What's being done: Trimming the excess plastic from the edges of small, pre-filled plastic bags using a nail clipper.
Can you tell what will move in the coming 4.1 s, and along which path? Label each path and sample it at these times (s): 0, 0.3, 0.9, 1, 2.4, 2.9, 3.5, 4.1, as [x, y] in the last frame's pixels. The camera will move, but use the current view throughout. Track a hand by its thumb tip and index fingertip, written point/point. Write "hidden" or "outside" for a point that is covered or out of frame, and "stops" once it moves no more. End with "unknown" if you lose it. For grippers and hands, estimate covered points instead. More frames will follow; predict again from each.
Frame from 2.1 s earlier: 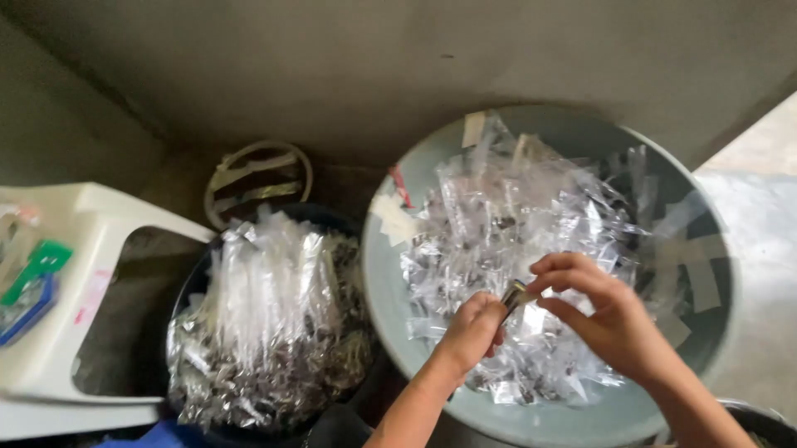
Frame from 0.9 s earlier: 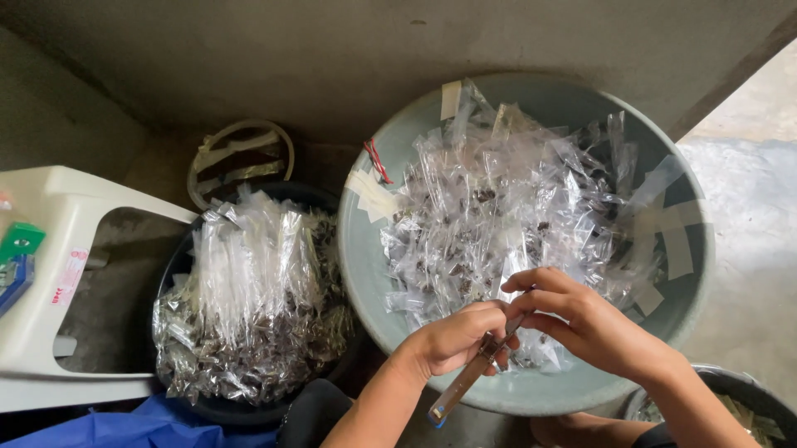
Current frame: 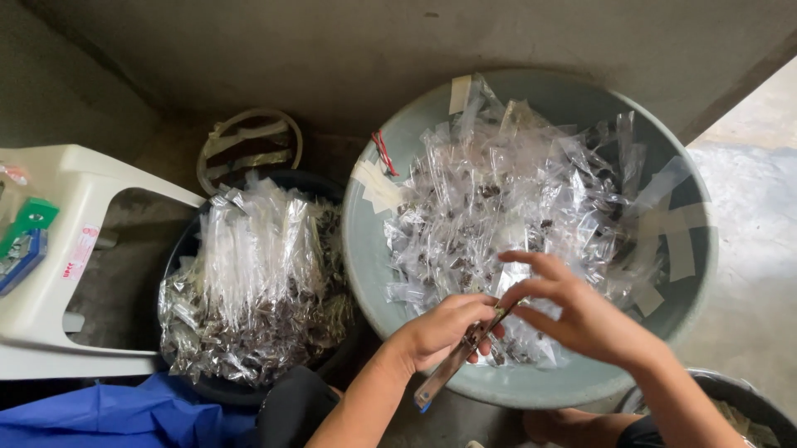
metal stapler with blue tip: [463, 353] [466, 351] [474, 324] [492, 286] [599, 220] [659, 218] [637, 236] [776, 261]
bunch of small clear filled bags: hidden hidden hidden hidden [545, 238] [573, 234] [567, 262] [658, 214]
left hand: [489, 313]/[507, 317] [489, 314]/[503, 316] [484, 296]/[498, 287] [487, 278]/[498, 259] [533, 202]/[527, 195] [552, 245]/[567, 262] [555, 273]/[586, 286] [480, 252]/[500, 237]
right hand: [515, 316]/[502, 312] [502, 332]/[498, 319] [518, 296]/[509, 282] [511, 318]/[484, 314] [555, 226]/[563, 213] [612, 209]/[598, 185] [590, 241]/[578, 234] [694, 242]/[700, 232]

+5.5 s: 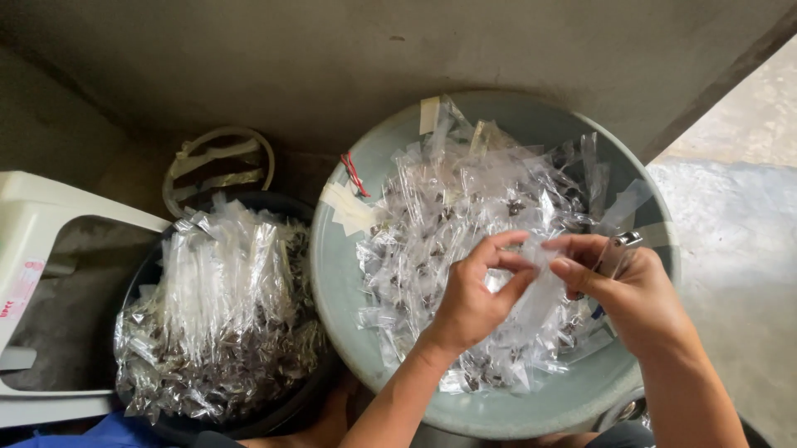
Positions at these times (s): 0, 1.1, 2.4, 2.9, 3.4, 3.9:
metal stapler with blue tip: [614, 259] [606, 256] [576, 224] [509, 268] [628, 238] [589, 238]
bunch of small clear filled bags: [536, 289] [536, 285] [435, 307] [244, 263] hidden hidden
bunch of small clear filled bags: hidden hidden hidden hidden [561, 251] [534, 255]
left hand: [536, 280]/[529, 236] [523, 265]/[519, 258] [414, 346]/[426, 326] [268, 284]/[235, 271] [491, 270]/[485, 271] [503, 240]/[502, 230]
right hand: [559, 270]/[553, 263] [559, 268]/[556, 233] [569, 185]/[559, 220] [495, 290]/[504, 294] [586, 237]/[581, 230] [547, 244]/[546, 215]

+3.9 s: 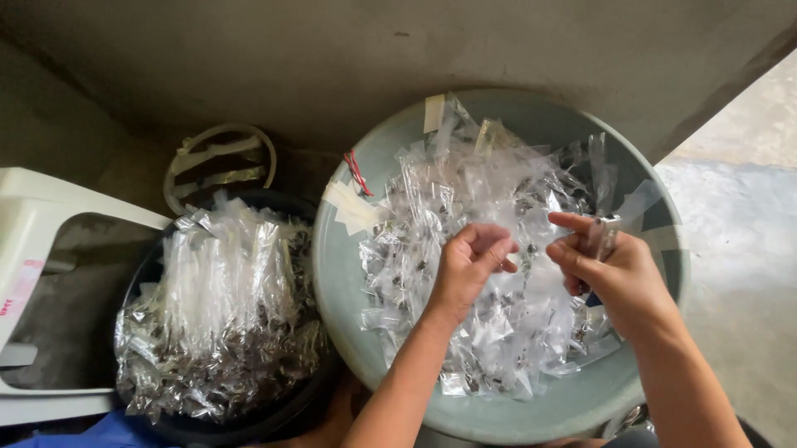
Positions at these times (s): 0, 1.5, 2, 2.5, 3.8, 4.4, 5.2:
metal stapler with blue tip: [598, 246] [661, 246] [674, 264] [584, 261] [524, 273] [494, 290] [557, 258]
bunch of small clear filled bags: [540, 264] [565, 293] [565, 259] [529, 293] [482, 308] [463, 287] [501, 288]
left hand: [509, 248]/[508, 237] [523, 370]/[513, 368] [401, 292]/[426, 281] [445, 267]/[454, 252] [492, 274]/[478, 257] [442, 242]/[459, 228] [503, 302]/[518, 303]
right hand: [555, 252]/[553, 222] [601, 250]/[599, 237] [606, 259]/[610, 254] [534, 273]/[534, 268] [488, 302]/[490, 285] [476, 313]/[493, 315] [509, 263]/[510, 262]

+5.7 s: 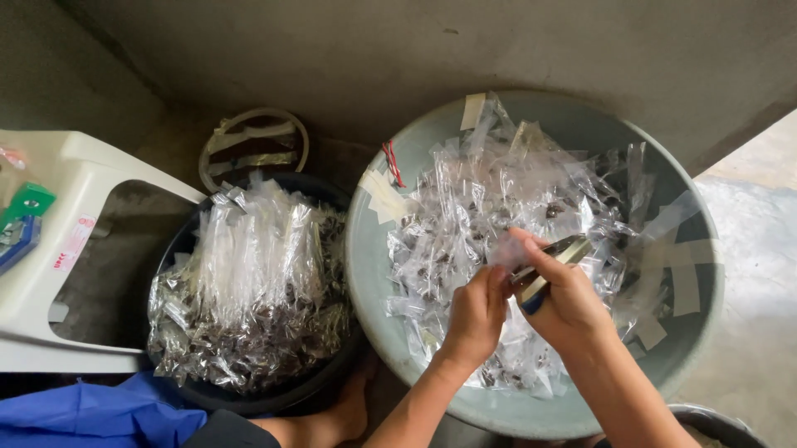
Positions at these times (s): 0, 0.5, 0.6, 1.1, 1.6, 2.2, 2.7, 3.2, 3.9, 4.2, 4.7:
metal stapler with blue tip: [550, 266] [581, 231] [603, 226] [522, 299] [671, 249] [753, 262] [719, 253] [712, 256] [619, 268] [620, 272] [707, 303]
bunch of small clear filled bags: [504, 259] [519, 304] [463, 296] [231, 277] hidden hidden hidden hidden hidden hidden hidden
bunch of small clear filled bags: hidden hidden hidden hidden [602, 261] [657, 238] [624, 240] [629, 261] [551, 275] [557, 302] [605, 274]
loose clump of clear bags: hidden hidden hidden hidden [494, 246] [494, 243] [498, 164] [505, 233] hidden hidden hidden
left hand: [499, 266]/[508, 295] [500, 342]/[499, 350] [442, 326]/[447, 334] [244, 304]/[220, 300] [484, 248]/[486, 237] [507, 273]/[498, 272] [510, 226]/[485, 204] [454, 235]/[460, 216] [545, 278]/[548, 316] [586, 338]/[565, 360] [464, 196]/[428, 171]
right hand: [525, 237]/[512, 230] [565, 206]/[560, 230] [602, 196]/[591, 215] [512, 315]/[524, 322] [625, 251]/[624, 246] [684, 245]/[697, 239] [660, 234]/[652, 229] [654, 243]/[654, 235] [571, 268]/[559, 243] [571, 284]/[570, 282] [634, 299]/[639, 292]

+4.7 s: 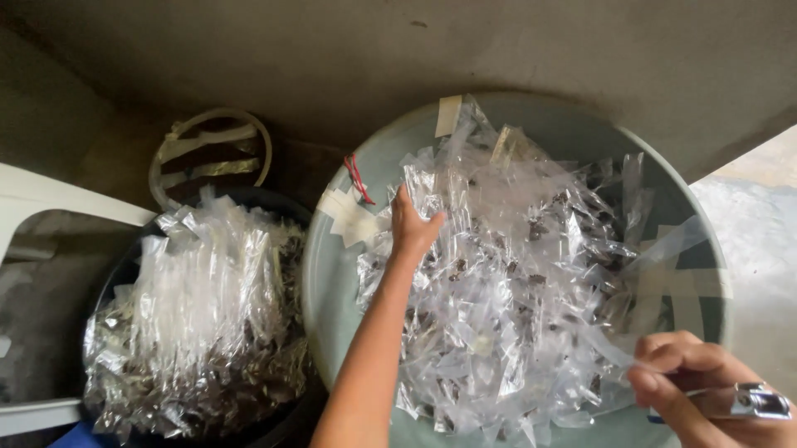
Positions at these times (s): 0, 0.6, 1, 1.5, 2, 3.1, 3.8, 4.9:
metal stapler with blue tip: [735, 403] [667, 346] [631, 337] [626, 339] [636, 347] [702, 364] [611, 331] [628, 343]
bunch of small clear filled bags: [604, 346] [566, 366] [558, 378] [556, 382] [558, 426] [573, 346] [550, 438] [527, 413]
left hand: [440, 215]/[400, 186] [511, 263]/[511, 255] [536, 339]/[529, 323] [533, 350]/[529, 326] [531, 390]/[516, 401] [452, 245]/[453, 242] [506, 415]/[516, 407] [489, 381]/[486, 345]
right hand: [640, 383]/[646, 376] [600, 341]/[607, 365] [576, 330]/[557, 300] [577, 335]/[557, 291] [578, 354]/[559, 292] [619, 349]/[622, 339] [568, 339]/[558, 352] [551, 349]/[551, 342]

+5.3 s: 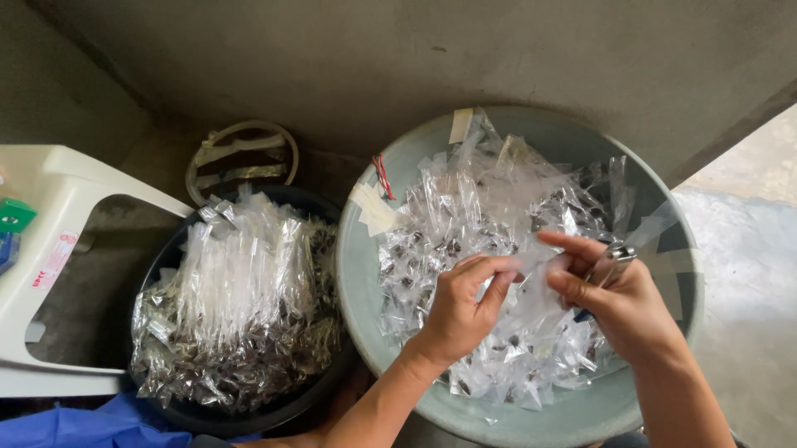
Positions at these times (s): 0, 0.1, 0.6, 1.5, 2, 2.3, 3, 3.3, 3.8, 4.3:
metal stapler with blue tip: [605, 271] [607, 270] [594, 280] [548, 274] [595, 248] [638, 246] [584, 253] [631, 266] [703, 343] [716, 291]
bunch of small clear filled bags: [530, 292] [528, 300] [522, 297] [504, 266] [521, 314] [281, 215] [187, 263] stops
small clear filled bag: hidden hidden hidden hidden hidden hidden [534, 273] [565, 291] [624, 277] [610, 269]
small clear filled bag: hidden hidden hidden hidden hidden hidden hidden hidden [406, 194] [477, 177]
left hand: [516, 281]/[522, 270] [515, 295]/[531, 278] [490, 328]/[471, 244] [499, 285]/[502, 305] [495, 349]/[491, 364] [292, 272]/[298, 270] [418, 274]/[414, 241] [550, 310]/[560, 310] [407, 205]/[405, 201] [480, 190]/[479, 183]
right hand: [555, 281]/[545, 260] [551, 285]/[549, 278] [544, 299]/[543, 287] [540, 247]/[515, 240] [595, 214]/[584, 234] [625, 219]/[616, 228] [553, 266]/[549, 264] [591, 270]/[582, 263] [676, 307]/[674, 292] [653, 276]/[648, 266]

